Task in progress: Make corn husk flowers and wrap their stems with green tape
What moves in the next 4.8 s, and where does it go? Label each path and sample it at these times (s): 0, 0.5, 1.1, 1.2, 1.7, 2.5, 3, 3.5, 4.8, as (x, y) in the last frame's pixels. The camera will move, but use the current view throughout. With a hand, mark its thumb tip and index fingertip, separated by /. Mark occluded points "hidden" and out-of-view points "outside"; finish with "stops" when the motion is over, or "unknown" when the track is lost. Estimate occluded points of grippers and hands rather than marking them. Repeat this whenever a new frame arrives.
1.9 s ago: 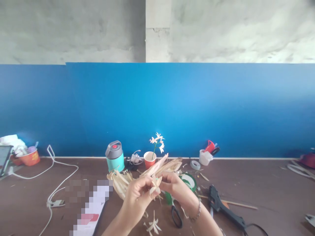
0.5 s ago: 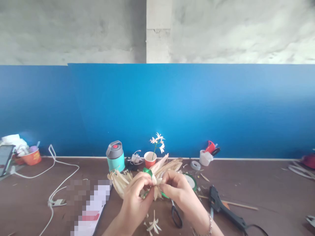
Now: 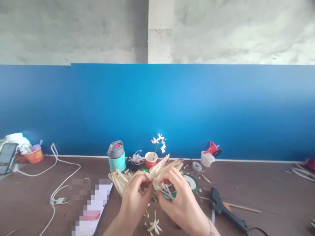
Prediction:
corn husk flower with green-taped stem: (154, 182) (151, 180) (152, 178) (152, 178) (152, 180) (151, 178) (151, 179) (153, 176) (154, 175)
left hand: (149, 181)/(151, 188) (150, 183)/(150, 191) (147, 186)/(154, 188) (147, 186)/(155, 188) (149, 182)/(151, 187) (147, 181)/(150, 182) (147, 184)/(151, 186) (151, 179)/(152, 184) (149, 179)/(152, 184)
right hand: (164, 189)/(161, 188) (158, 187)/(155, 194) (158, 184)/(154, 185) (158, 184)/(155, 186) (159, 185)/(154, 187) (160, 185)/(154, 183) (158, 188)/(152, 185) (162, 179)/(158, 181) (163, 180)/(159, 178)

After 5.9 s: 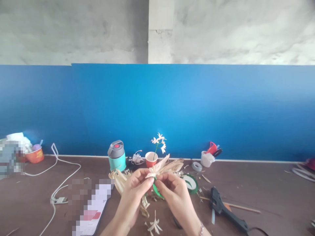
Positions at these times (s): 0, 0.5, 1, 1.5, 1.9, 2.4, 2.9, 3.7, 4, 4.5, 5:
left hand: (155, 177)/(154, 175) (154, 178)/(154, 181) (154, 180)/(154, 184) (151, 178)/(153, 184) (151, 179)/(154, 183) (150, 180)/(153, 183) (152, 181)/(156, 185) (153, 176)/(153, 181) (152, 176)/(153, 176) (157, 178)/(156, 181) (155, 178)/(154, 184)
right hand: (154, 179)/(155, 183) (154, 181)/(155, 185) (154, 180)/(156, 189) (156, 182)/(158, 184) (161, 176)/(162, 189) (159, 182)/(157, 180) (160, 177)/(160, 181) (159, 181)/(157, 180) (155, 180)/(156, 181) (156, 180)/(159, 187) (156, 182)/(159, 183)

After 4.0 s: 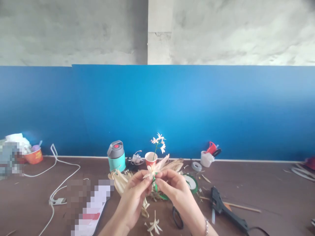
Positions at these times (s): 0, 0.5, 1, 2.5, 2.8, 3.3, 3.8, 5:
corn husk flower with green-taped stem: (153, 173) (156, 176) (155, 177) (157, 180) (157, 180) (152, 178) (155, 180) (161, 186)
black hot glue gun: (223, 209) (223, 209) (223, 209) (223, 209) (223, 209) (223, 209) (217, 203) (184, 204)
small corn husk petal piece: hidden hidden hidden hidden (161, 182) (161, 199) (159, 214) (159, 214)
left hand: (152, 176)/(152, 176) (156, 177)/(155, 181) (155, 177)/(154, 184) (159, 181)/(157, 187) (160, 183)/(156, 187) (157, 177)/(154, 181) (160, 182)/(158, 184) (167, 190)/(164, 193)
right hand: (155, 179)/(156, 180) (155, 179)/(158, 186) (156, 181)/(158, 182) (165, 179)/(158, 177) (165, 180)/(158, 177) (166, 198)/(159, 199) (230, 212)/(223, 201) (177, 205)/(179, 214)

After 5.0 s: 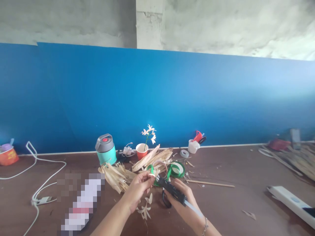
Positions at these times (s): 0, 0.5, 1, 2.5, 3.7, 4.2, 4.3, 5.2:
black hot glue gun: (172, 189) (172, 189) (172, 190) (172, 191) (193, 179) (201, 184) (202, 185) (206, 188)
small corn husk petal piece: (149, 199) (149, 199) (149, 199) (149, 199) (149, 199) (149, 199) (149, 199) (152, 190)
left hand: (157, 177)/(155, 180) (157, 177)/(155, 180) (157, 177)/(155, 181) (157, 177)/(155, 181) (153, 177)/(152, 177) (148, 172)/(147, 172) (148, 171)/(146, 172) (147, 173)/(145, 174)
right hand: (166, 189)/(168, 196) (168, 191)/(170, 197) (168, 193)/(168, 195) (169, 193)/(167, 195) (200, 186)/(195, 181) (206, 186)/(203, 181) (189, 185)/(185, 184) (159, 186)/(152, 188)

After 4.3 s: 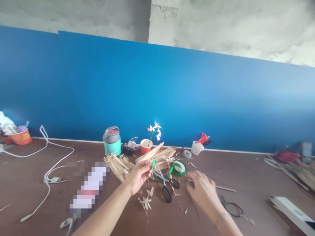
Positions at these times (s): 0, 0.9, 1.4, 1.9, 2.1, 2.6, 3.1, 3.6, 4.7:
small corn husk petal piece: (151, 192) (155, 184) (160, 167) (157, 168) (157, 168) (157, 168) (156, 168) hidden hidden
left hand: (152, 166)/(151, 166) (151, 168)/(149, 168) (151, 168)/(149, 170) (154, 170)/(153, 173) (155, 169)/(153, 174) (156, 170)/(154, 174) (156, 171)/(153, 175) (153, 166)/(151, 172) (150, 169)/(152, 172)
right hand: (190, 185)/(186, 183) (161, 181)/(154, 182) (160, 167)/(159, 167) (160, 168)/(156, 171) (160, 169)/(156, 171) (160, 169)/(156, 172) (160, 169)/(156, 172) (160, 166)/(158, 167) (157, 169)/(156, 175)

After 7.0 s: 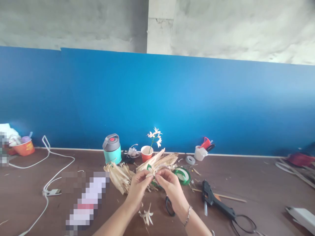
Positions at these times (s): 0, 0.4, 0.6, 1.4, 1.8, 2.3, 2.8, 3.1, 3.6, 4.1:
left hand: (153, 175)/(154, 178) (155, 176)/(157, 179) (154, 176)/(157, 177) (156, 176)/(158, 178) (155, 176)/(155, 180) (153, 173)/(154, 177) (154, 175)/(154, 179) (154, 175)/(151, 185) (153, 173)/(153, 178) (152, 173)/(153, 177)
right hand: (155, 175)/(157, 178) (155, 174)/(157, 179) (156, 174)/(158, 180) (159, 177)/(158, 181) (160, 178)/(155, 180) (155, 175)/(155, 180) (158, 179)/(157, 182) (160, 181)/(156, 186) (155, 178)/(154, 181) (154, 176)/(155, 183)

